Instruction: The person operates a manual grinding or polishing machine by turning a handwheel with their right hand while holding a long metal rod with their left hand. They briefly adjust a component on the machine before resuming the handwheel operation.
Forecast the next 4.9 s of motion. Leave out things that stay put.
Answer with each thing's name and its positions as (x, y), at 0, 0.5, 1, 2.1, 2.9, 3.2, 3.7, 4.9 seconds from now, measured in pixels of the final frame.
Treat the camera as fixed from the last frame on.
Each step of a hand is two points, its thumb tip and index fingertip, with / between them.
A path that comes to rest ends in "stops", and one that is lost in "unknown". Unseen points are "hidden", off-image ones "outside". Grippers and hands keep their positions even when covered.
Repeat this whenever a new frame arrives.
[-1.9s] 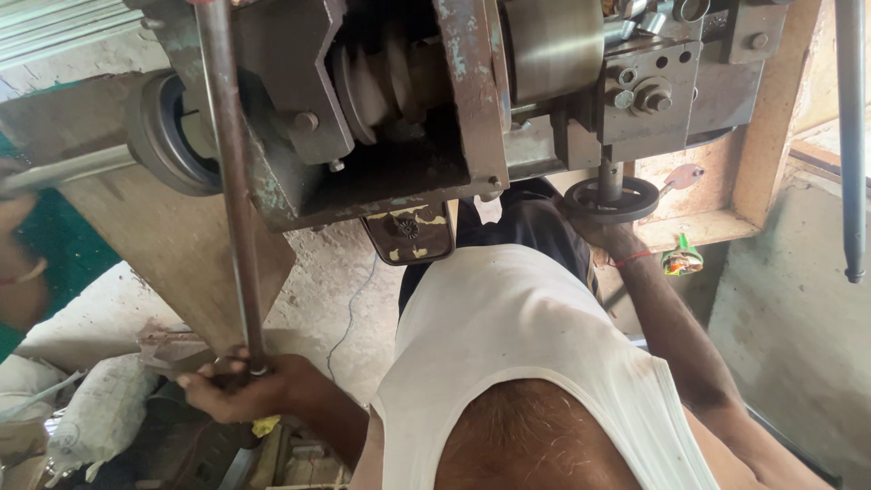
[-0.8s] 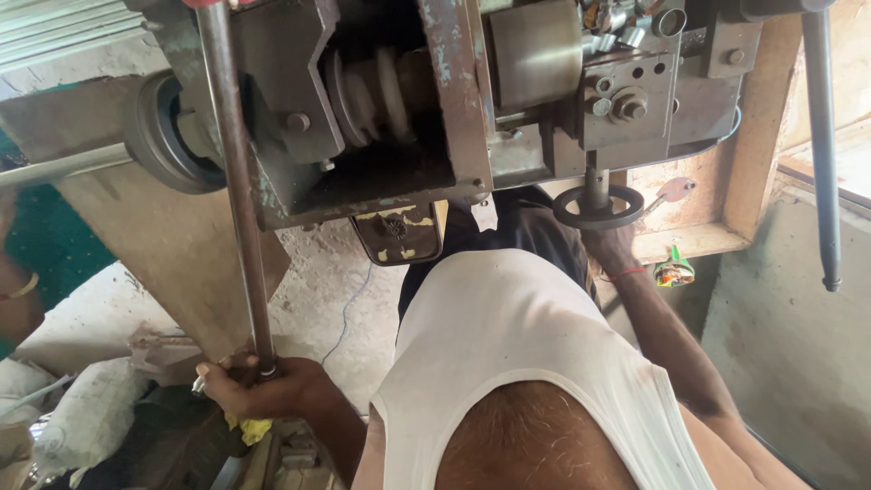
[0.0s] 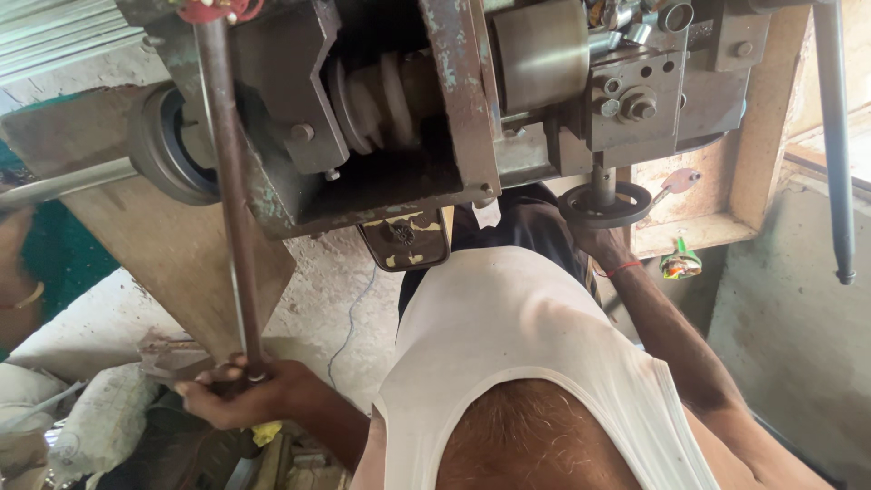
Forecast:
long steel lever rod: (231, 193) (217, 197) (222, 193) (209, 183) (212, 186) (213, 195) (208, 191) (207, 188)
left hand: (217, 364)/(176, 383) (203, 360)/(161, 389) (207, 356)/(166, 379) (209, 345)/(150, 381) (191, 364)/(170, 381) (203, 360)/(165, 394) (160, 393)/(168, 375) (223, 346)/(163, 383)
right hand: (562, 211)/(561, 204) (625, 220)/(611, 200) (667, 197)/(624, 198) (613, 217)/(607, 207) (575, 236)/(571, 225) (591, 216)/(587, 207) (670, 194)/(621, 207) (579, 220)/(562, 227)

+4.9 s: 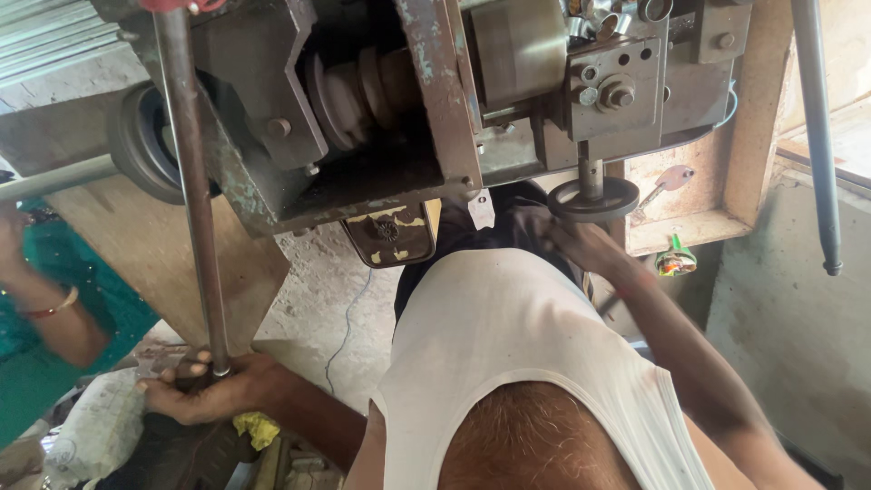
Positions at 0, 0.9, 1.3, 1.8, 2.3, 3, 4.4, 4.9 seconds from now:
left hand: (214, 347)/(153, 386) (196, 355)/(145, 385) (189, 371)/(159, 392) (182, 374)/(161, 376) (208, 353)/(143, 398) (202, 353)/(144, 391) (171, 386)/(170, 377) (206, 352)/(151, 387)
right hand: (571, 217)/(555, 224) (567, 221)/(560, 219) (661, 191)/(614, 190) (667, 190)/(620, 197) (596, 215)/(595, 213) (564, 227)/(558, 222) (653, 197)/(613, 217) (604, 235)/(602, 221)

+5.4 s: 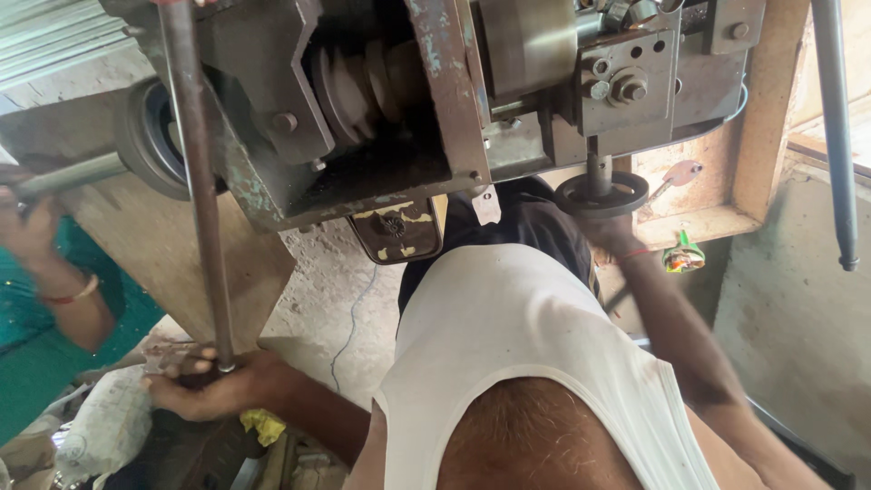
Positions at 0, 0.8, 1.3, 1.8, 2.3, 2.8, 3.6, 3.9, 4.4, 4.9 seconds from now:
left hand: (223, 344)/(164, 385) (179, 363)/(157, 367) (180, 371)/(164, 369) (194, 345)/(148, 375) (231, 342)/(180, 386) (163, 384)/(177, 374) (154, 387)/(180, 371) (152, 390)/(185, 376) (174, 373)/(163, 370) (225, 342)/(178, 384)
right hand: (568, 216)/(568, 202) (664, 184)/(617, 181) (671, 176)/(622, 184) (577, 210)/(572, 202) (581, 217)/(575, 198) (610, 210)/(601, 201) (673, 179)/(622, 194) (674, 174)/(622, 186) (576, 211)/(575, 202) (593, 210)/(593, 196)

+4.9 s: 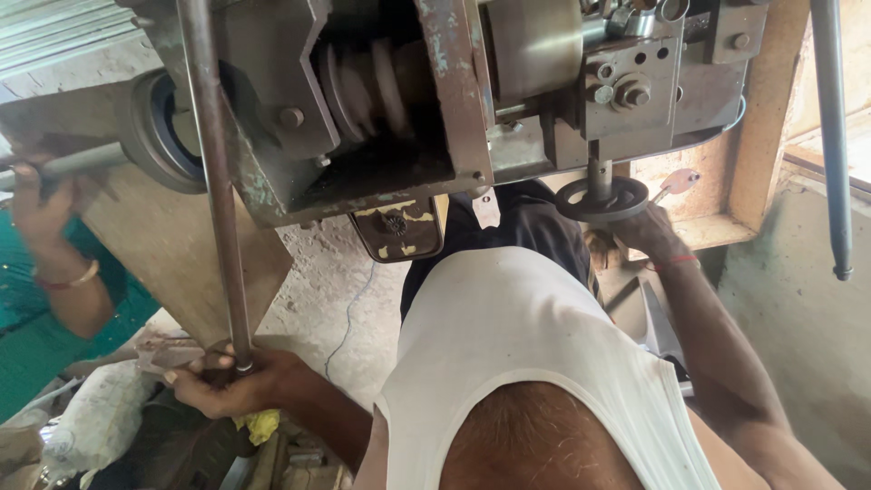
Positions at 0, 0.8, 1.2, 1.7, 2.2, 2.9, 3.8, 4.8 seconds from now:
left hand: (222, 336)/(174, 377) (200, 340)/(150, 377) (194, 342)/(151, 377) (207, 339)/(156, 375) (195, 338)/(141, 372) (194, 347)/(154, 369) (204, 340)/(154, 380) (196, 364)/(158, 371)
right hand: (592, 210)/(592, 197) (615, 205)/(589, 211) (678, 181)/(621, 199) (620, 197)/(599, 201) (602, 230)/(589, 230) (611, 210)/(604, 203) (674, 181)/(622, 196) (563, 226)/(562, 217)

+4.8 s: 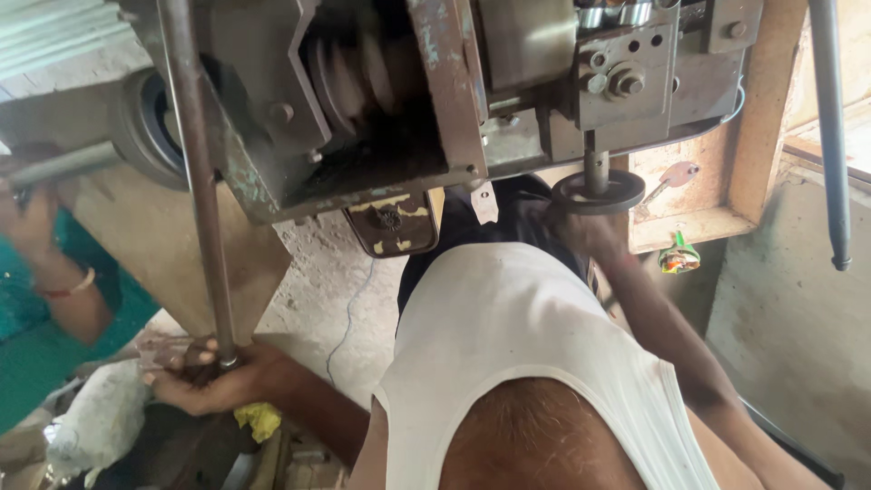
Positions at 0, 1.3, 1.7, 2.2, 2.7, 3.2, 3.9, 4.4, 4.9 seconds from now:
long steel lever rod: (200, 177) (206, 171) (208, 174) (204, 179) (202, 182) (211, 182) (214, 190) (208, 187) (207, 190)
left hand: (193, 361)/(155, 369) (172, 370)/(155, 360) (157, 380)/(175, 362) (198, 344)/(157, 371) (201, 334)/(150, 378) (191, 335)/(150, 368) (207, 331)/(161, 365) (206, 330)/(160, 367) (210, 339)/(166, 374)
right hand: (561, 223)/(561, 214) (672, 174)/(621, 180) (639, 190)/(610, 200) (612, 219)/(601, 223) (567, 212)/(566, 199) (575, 211)/(569, 207) (683, 176)/(621, 195) (558, 204)/(564, 197) (568, 201)/(560, 196)

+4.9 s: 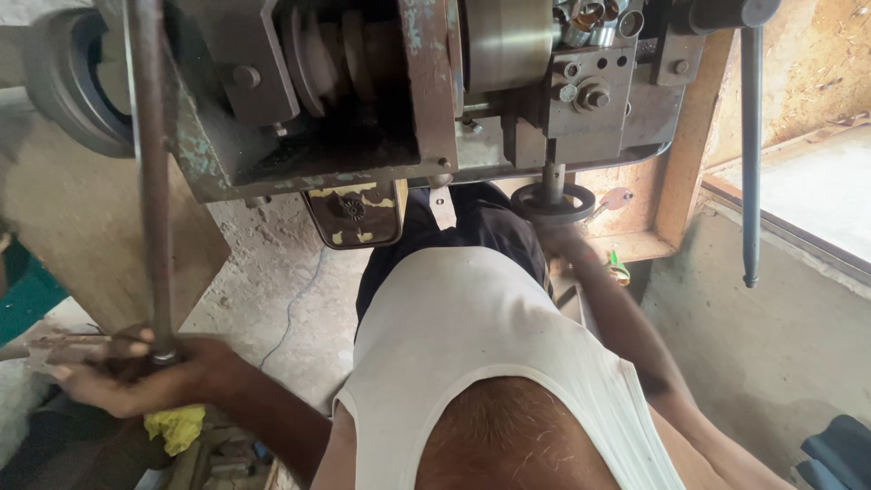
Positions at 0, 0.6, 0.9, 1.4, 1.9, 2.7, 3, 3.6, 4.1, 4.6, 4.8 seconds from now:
black handwheel: (553, 201) (559, 203) (565, 199) (566, 198) (567, 200) (552, 196) (544, 194) (539, 219) stops
long steel lever rod: (152, 171) (154, 162) (159, 158) (155, 152) (159, 151) (168, 153) (181, 160) (210, 173) (218, 189) (225, 180) (232, 176)
left hand: (142, 339)/(83, 379) (126, 335)/(68, 374) (132, 337)/(76, 370) (132, 332)/(68, 367) (110, 371)/(79, 355) (105, 362)/(133, 345) (185, 320)/(181, 300) (266, 306)/(227, 283) (277, 310)/(241, 289) (284, 306)/(249, 288) (287, 302)/(254, 282)
right hand: (527, 214)/(520, 209) (563, 212)/(558, 201) (593, 203)/(561, 213) (634, 188)/(583, 202) (553, 212)/(542, 215) (551, 235)/(535, 222) (553, 207)/(545, 194) (625, 90)/outside (638, 59)/outside (619, 22)/outside (600, 15)/outside

